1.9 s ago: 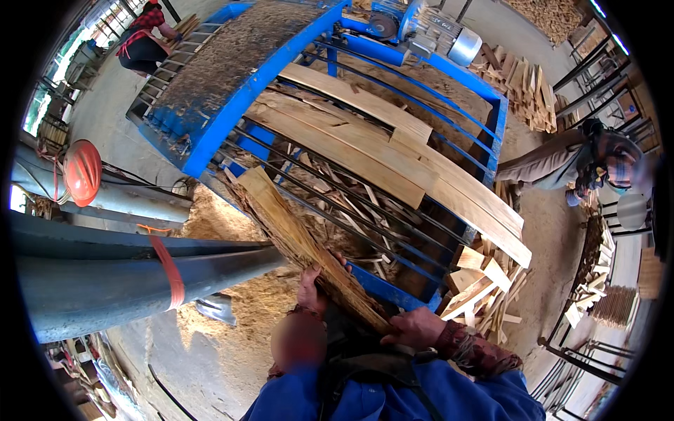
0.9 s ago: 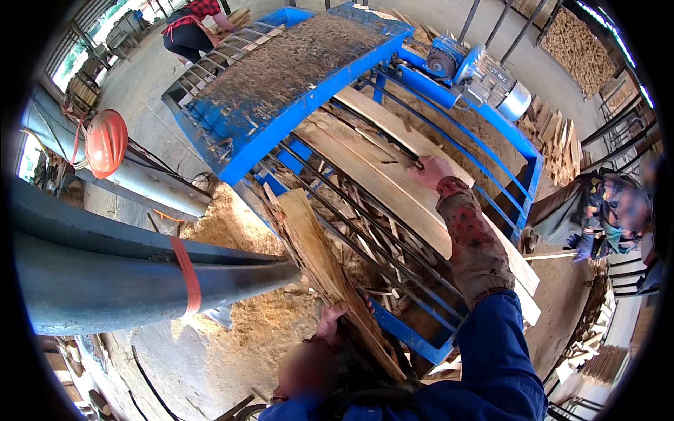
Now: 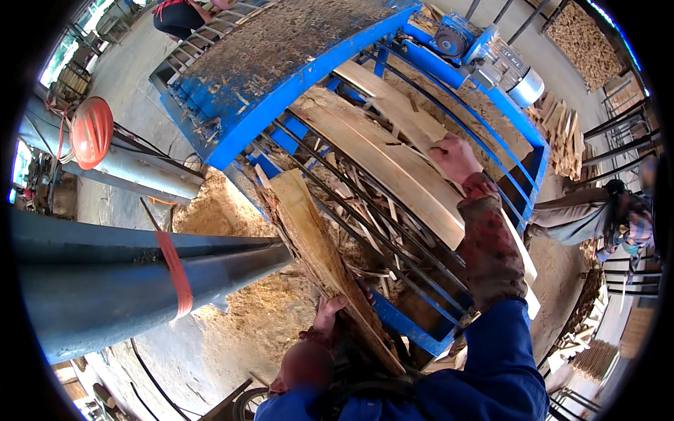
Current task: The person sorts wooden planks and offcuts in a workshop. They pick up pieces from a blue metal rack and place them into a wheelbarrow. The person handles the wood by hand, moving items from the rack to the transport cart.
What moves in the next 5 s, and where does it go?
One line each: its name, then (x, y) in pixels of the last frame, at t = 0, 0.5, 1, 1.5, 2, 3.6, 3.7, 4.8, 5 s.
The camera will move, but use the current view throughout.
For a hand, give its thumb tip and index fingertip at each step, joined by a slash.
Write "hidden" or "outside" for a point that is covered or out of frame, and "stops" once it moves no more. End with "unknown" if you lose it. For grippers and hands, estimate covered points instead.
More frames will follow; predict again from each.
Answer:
bunch of long bark-edged offcuts: (324, 265) (325, 262) (304, 259) (291, 272) (286, 352) outside outside hidden hidden
short pale wood strip: (413, 132) (339, 275) (300, 307) (295, 343) (276, 409) hidden hidden hidden hidden
left hand: (344, 299)/(358, 278) (333, 297)/(352, 276) (318, 307)/(339, 284) (303, 296)/(309, 277) (300, 385)/(294, 357) outside outside (301, 371)/(303, 371) (303, 364)/(306, 363)
right hand: (434, 152)/(437, 149) (383, 297)/(386, 292) (336, 340)/(348, 334) (332, 340)/(339, 329) (363, 335)/(365, 331) (290, 372)/(293, 368) (292, 371)/(295, 367) (344, 345)/(349, 341) (349, 344)/(353, 341)

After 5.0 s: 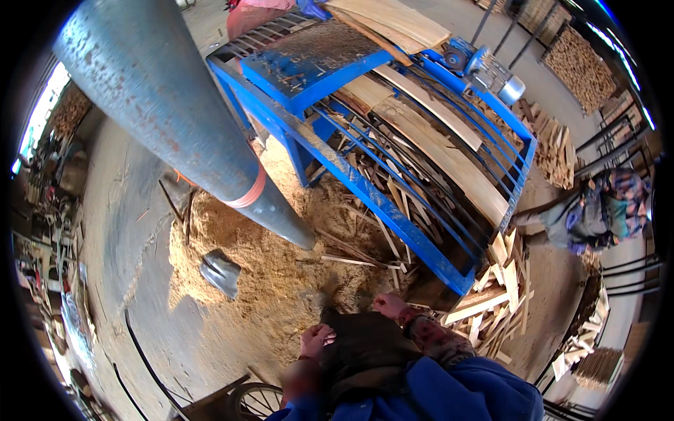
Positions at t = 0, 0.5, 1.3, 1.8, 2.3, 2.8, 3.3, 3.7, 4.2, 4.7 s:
long dark bark strip: (353, 105) (353, 105) (353, 105) (400, 78) (369, 102) (359, 161) (361, 204) (378, 204) (380, 209) (377, 215)
left hand: (326, 327)/(328, 328) (297, 296)/(298, 298) (336, 288)/(337, 289) (333, 281)/(333, 282) (350, 267)/(351, 270) (363, 226)/(378, 224) (375, 229)/(382, 231) (386, 236)/(389, 235) stops
right hand: (373, 306)/(376, 305) (372, 296)/(374, 297) (437, 184)/(447, 177) (445, 156)/(443, 160) (498, 145)/(495, 141) (463, 252)/(452, 250) (419, 289)/(415, 286) (434, 267)/(435, 262) (437, 239)/(437, 235) (450, 223)/(449, 220)

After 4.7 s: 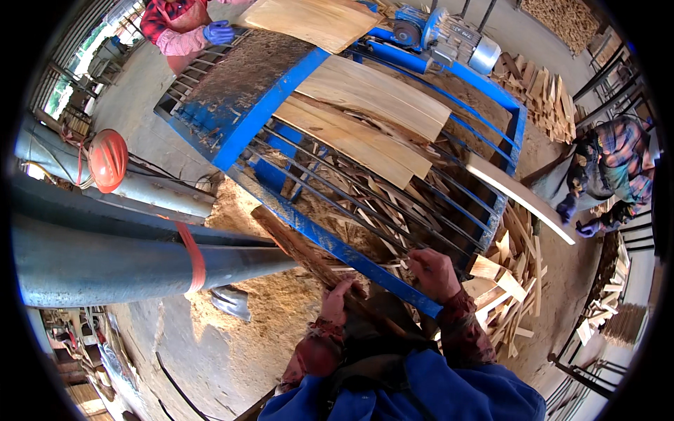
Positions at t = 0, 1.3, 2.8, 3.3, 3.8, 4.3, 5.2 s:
long dark bark strip: (321, 272) (312, 288) (316, 253) (323, 264) (320, 261) (322, 275) (303, 264)
pale tapered strip with bark edge: hidden (348, 104) (331, 247) (340, 262) (338, 262) (330, 269) (321, 267)
long brown bark-edged slat: hidden hidden (362, 126) (362, 126) (362, 126) (362, 126) (396, 190)
left hand: (349, 280)/(353, 277) (339, 292)/(342, 288) (363, 281)/(361, 271) (360, 280)/(361, 273) (352, 284)/(358, 272) (342, 291)/(353, 280) (343, 299)/(349, 281)
right hand: (411, 261)/(412, 255) (404, 133)/(398, 115) (379, 325)/(377, 296) (410, 274)/(412, 259) (423, 247)/(424, 237) (434, 195)/(440, 181) (492, 225)/(485, 223)

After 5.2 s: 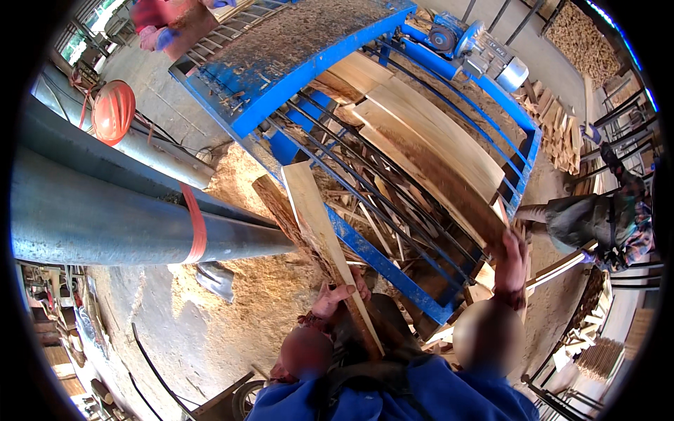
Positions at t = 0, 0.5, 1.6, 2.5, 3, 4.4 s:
long dark bark strip: (311, 247) (322, 259) (314, 253) (307, 248) (306, 241) (328, 265)
pale tapered strip with bark edge: (332, 253) (326, 247) (319, 242) (319, 242) (317, 242) (340, 274)
long brown bark-edged slat: (442, 179) (351, 257) (334, 258) (335, 255) (324, 254) (349, 282)
reddish bark strip: (337, 86) (337, 86) (337, 86) (387, 117) (384, 225) (365, 271)
left hand: (353, 288)/(359, 271) (352, 287)/(363, 271) (363, 305)/(357, 300) (349, 296)/(356, 285) (334, 291)/(348, 287) (345, 311)/(364, 302)
right hand: (506, 234)/(499, 231) (403, 325)/(401, 327) (439, 162)/(453, 159) (444, 147)/(438, 156) (409, 312)/(403, 304) (376, 342)/(369, 348)

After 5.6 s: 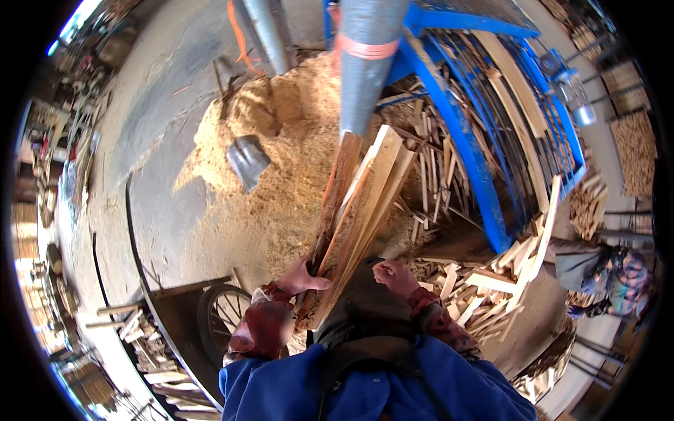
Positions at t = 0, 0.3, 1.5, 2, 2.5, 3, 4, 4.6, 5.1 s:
long dark bark strip: (331, 210) (252, 244) (188, 418) (192, 417) hidden hidden hidden hidden hidden
pale tapered strip with bark edge: (345, 216) (267, 248) (186, 412) (181, 407) hidden hidden hidden hidden hidden
long brown bark-edged slat: (358, 216) (278, 243) (184, 408) (177, 401) hidden hidden hidden hidden hidden
reddish bark strip: (373, 221) (295, 241) (181, 403) (173, 394) hidden hidden hidden hidden hidden
left hand: (333, 284)/(330, 253) (276, 304)/(282, 289) (197, 408)/(196, 408) (226, 357)/(230, 358) (285, 292)/(290, 295) (339, 259)/(340, 260) (380, 203)/(378, 205) (479, 78)/(476, 72) (489, 73)/(488, 65)
right hand: (377, 271)/(375, 272) (355, 274)/(355, 274) (318, 264)/(323, 264) (338, 266)/(342, 266) (358, 275)/(359, 277) (400, 266)/(398, 268) (440, 206)/(439, 205) (463, 195)/(462, 195) (476, 205)/(473, 203)

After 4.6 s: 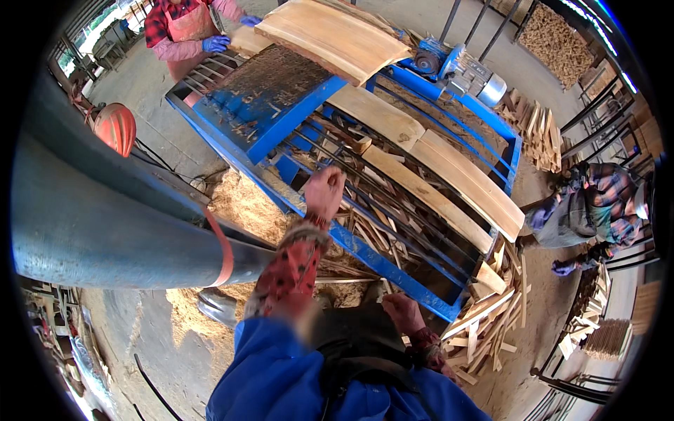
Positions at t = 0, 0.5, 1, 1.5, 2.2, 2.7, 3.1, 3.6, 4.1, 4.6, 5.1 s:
short pointed wood offcut: (342, 137) (351, 137) (330, 72) (352, 244) (357, 258) (355, 262) (352, 266) (346, 264) (342, 262) (341, 261) (326, 269)
left hand: (343, 176)/(337, 171) (360, 141)/(355, 132) (264, 43)/(250, 23) (319, 218)/(316, 208) (361, 252)/(371, 250) (354, 256)/(361, 256) (352, 256)/(358, 257) (352, 256)/(357, 258) (346, 255)/(352, 255) (347, 257)/(353, 259) (335, 268)/(342, 270)
right hand: (384, 304)/(385, 300) (403, 301)/(402, 297) (411, 286)/(409, 283) (382, 293)/(387, 270) (389, 288)/(387, 277) (397, 287)/(395, 279) (425, 271)/(424, 265) (418, 254)/(417, 248) (430, 229)/(430, 227) (392, 274)/(393, 267) (392, 281)/(395, 271)

